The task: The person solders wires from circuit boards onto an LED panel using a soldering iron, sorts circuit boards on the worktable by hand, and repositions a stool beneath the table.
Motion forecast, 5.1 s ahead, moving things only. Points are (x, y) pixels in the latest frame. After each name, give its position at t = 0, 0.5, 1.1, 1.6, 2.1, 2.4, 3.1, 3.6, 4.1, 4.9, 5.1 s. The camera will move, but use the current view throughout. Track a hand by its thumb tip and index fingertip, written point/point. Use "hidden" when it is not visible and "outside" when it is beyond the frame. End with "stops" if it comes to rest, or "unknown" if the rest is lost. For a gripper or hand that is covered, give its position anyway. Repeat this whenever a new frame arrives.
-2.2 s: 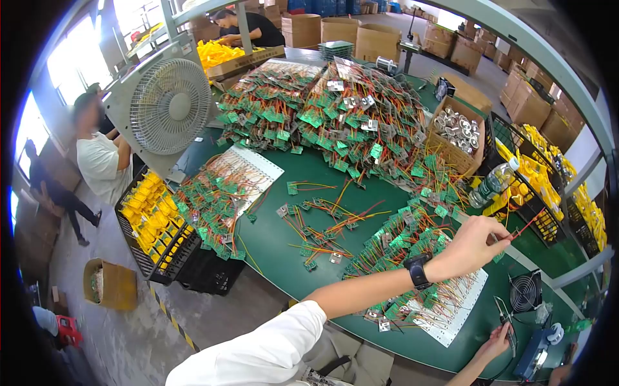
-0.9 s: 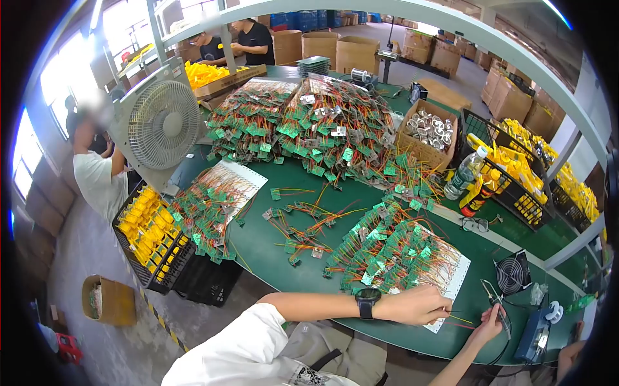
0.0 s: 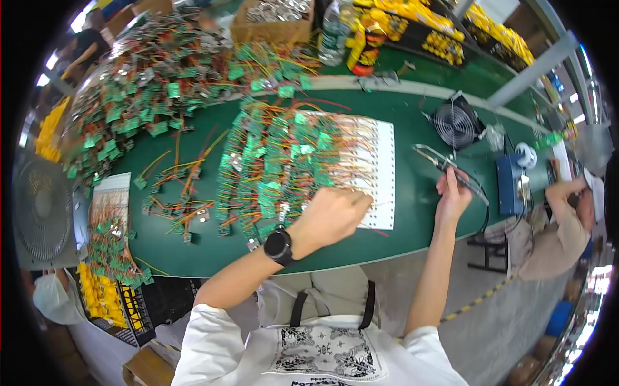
soldering iron with solder feed tube: (452, 171) (446, 172) (435, 187) (427, 211) (421, 213) (421, 212) (427, 210) (428, 207) (427, 207) (423, 209) (421, 211)
left hand: (363, 209)/(362, 205) (365, 213)/(365, 209) (362, 215)/(366, 210) (360, 213)/(363, 209) (360, 212)/(362, 208) (359, 213)/(361, 209) (357, 213)/(360, 210) (363, 217)/(365, 212) (368, 222)/(367, 217) (364, 217)/(369, 212) (363, 217)/(368, 212)
right hand: (451, 168)/(451, 167) (449, 172)/(448, 169) (441, 188)/(441, 182) (430, 210)/(432, 201) (423, 214)/(426, 204) (423, 214)/(426, 204) (428, 213)/(430, 203) (433, 208)/(435, 197) (432, 206)/(433, 198) (427, 209)/(428, 201) (427, 211)/(427, 203)

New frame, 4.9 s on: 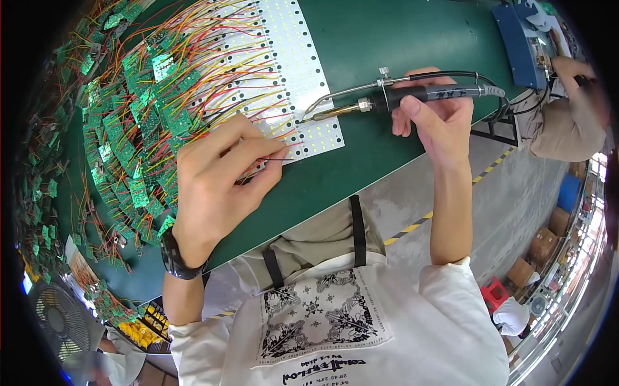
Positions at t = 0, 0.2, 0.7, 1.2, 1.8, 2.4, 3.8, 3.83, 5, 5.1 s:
soldering iron with solder feed tube: (392, 99) (388, 104) (388, 108) (384, 113) (382, 113) (393, 106) (430, 5) (431, 7) (420, 4) (419, 5)
small green circuit board with red and yellow wires: (127, 267) (127, 267) (127, 267) (127, 267) (127, 267) (127, 267) (127, 267) (127, 267) (139, 296) (145, 295)
left hand: (272, 157)/(273, 148) (271, 156)/(271, 147) (268, 156)/(268, 148) (267, 156)/(268, 145) (268, 154)/(268, 145) (267, 157)/(265, 147) (256, 209)/(247, 181) (243, 227)/(228, 200) (131, 297)/(127, 296) (132, 298)/(129, 296)
right hand: (401, 98)/(400, 81) (401, 103)/(399, 84) (400, 109)/(399, 88) (394, 113)/(395, 92) (393, 113)/(394, 90) (404, 106)/(403, 86) (432, 5)/(429, 4) stops

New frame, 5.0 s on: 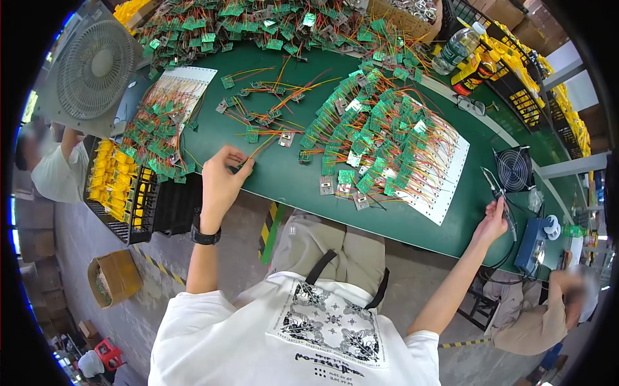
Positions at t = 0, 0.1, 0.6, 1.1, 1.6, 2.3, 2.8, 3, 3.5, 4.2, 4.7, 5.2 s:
soldering iron with solder feed tube: (499, 196) (498, 196) (499, 196) (498, 194) (499, 196) (499, 196) (499, 196) (499, 197) (499, 216) (466, 227) stops
small green circuit board with red and yellow wires: (238, 170) (245, 175) (262, 196) hidden hidden hidden hidden hidden hidden hidden hidden hidden
left hand: (248, 162)/(243, 157) (250, 164)/(246, 160) (260, 172)/(260, 173) (386, 197)/(394, 193) (417, 203)/(418, 200) (415, 211)/(416, 207) (414, 206)/(421, 201) (417, 206)/(424, 201) (417, 204)/(426, 200) stops
right hand: (502, 200)/(500, 198) (503, 200)/(500, 198) (502, 199)/(500, 197) (501, 199)/(500, 197) (502, 198)/(500, 196) (501, 197)/(500, 196) (502, 199)/(501, 196) (503, 199)/(501, 197) (503, 222)/(503, 216) (468, 229)/(472, 222) stops

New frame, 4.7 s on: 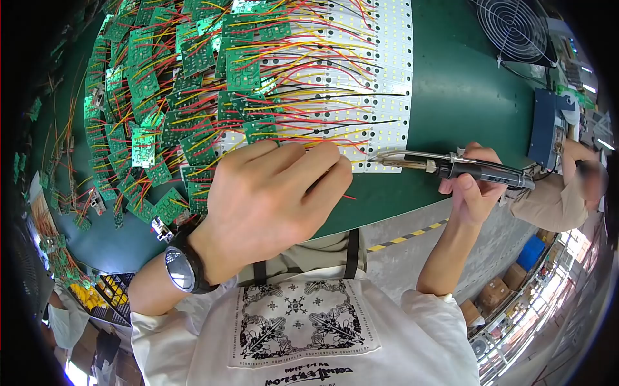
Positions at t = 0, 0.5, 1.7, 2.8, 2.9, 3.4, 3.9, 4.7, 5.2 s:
soldering iron with solder feed tube: (455, 169) (456, 168) (489, 150) (482, 141) (482, 145) (506, 137) (523, 117) (502, 105) (510, 101)
right hand: (461, 179)/(466, 152) (465, 180)/(468, 153) (495, 155)/(494, 139) (490, 149)/(488, 132) (491, 150)/(489, 132) (503, 141)/(500, 129) (533, 129)/(522, 124) (513, 110)/(506, 99) (518, 116)/(511, 107)

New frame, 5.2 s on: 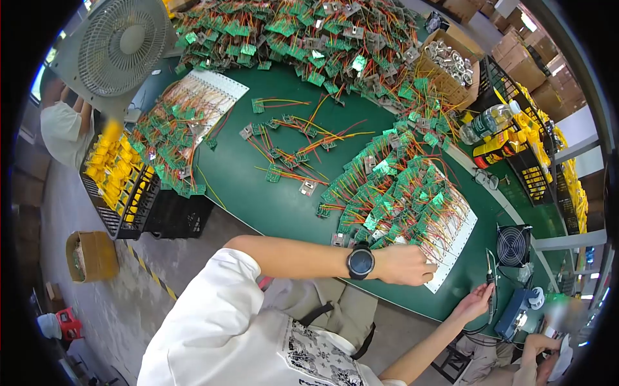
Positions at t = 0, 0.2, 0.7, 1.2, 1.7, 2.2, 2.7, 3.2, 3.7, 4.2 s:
soldering iron with solder feed tube: (491, 280) (494, 280) (490, 280) (489, 280) (493, 283) (494, 281) (495, 281) (491, 281) (477, 295) (461, 300)
right hand: (492, 287)/(491, 283) (493, 288)/(490, 284) (491, 288)/(489, 283) (492, 288)/(490, 283) (494, 292)/(488, 292) (495, 291)/(488, 292) (494, 291)/(491, 288) (493, 291)/(492, 286) (481, 300)/(482, 294) (465, 302)/(466, 298)

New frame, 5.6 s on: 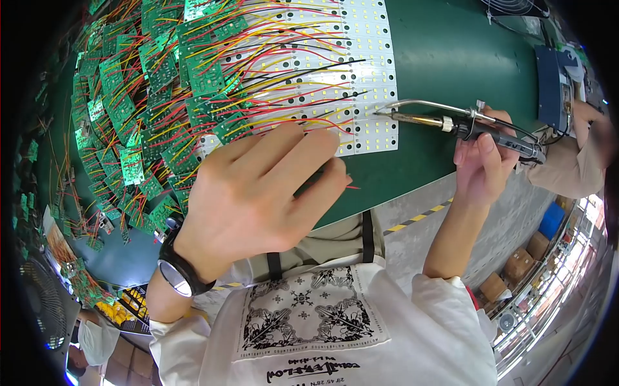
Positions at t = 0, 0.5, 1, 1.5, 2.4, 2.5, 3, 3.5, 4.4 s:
soldering iron with solder feed tube: (474, 129) (494, 108) (502, 114) (496, 118) (496, 112) (497, 112) (501, 120) (505, 120) outside
left hand: (317, 177)/(329, 162) (322, 182)/(316, 177) (316, 200)/(324, 195) unknown
right hand: (486, 136)/(482, 114) (508, 117)/(500, 96) (513, 122)/(506, 102) (510, 126)/(505, 106) (508, 122)/(503, 101) (508, 121)/(503, 101) (516, 127)/(508, 107) (517, 128)/(510, 110) outside

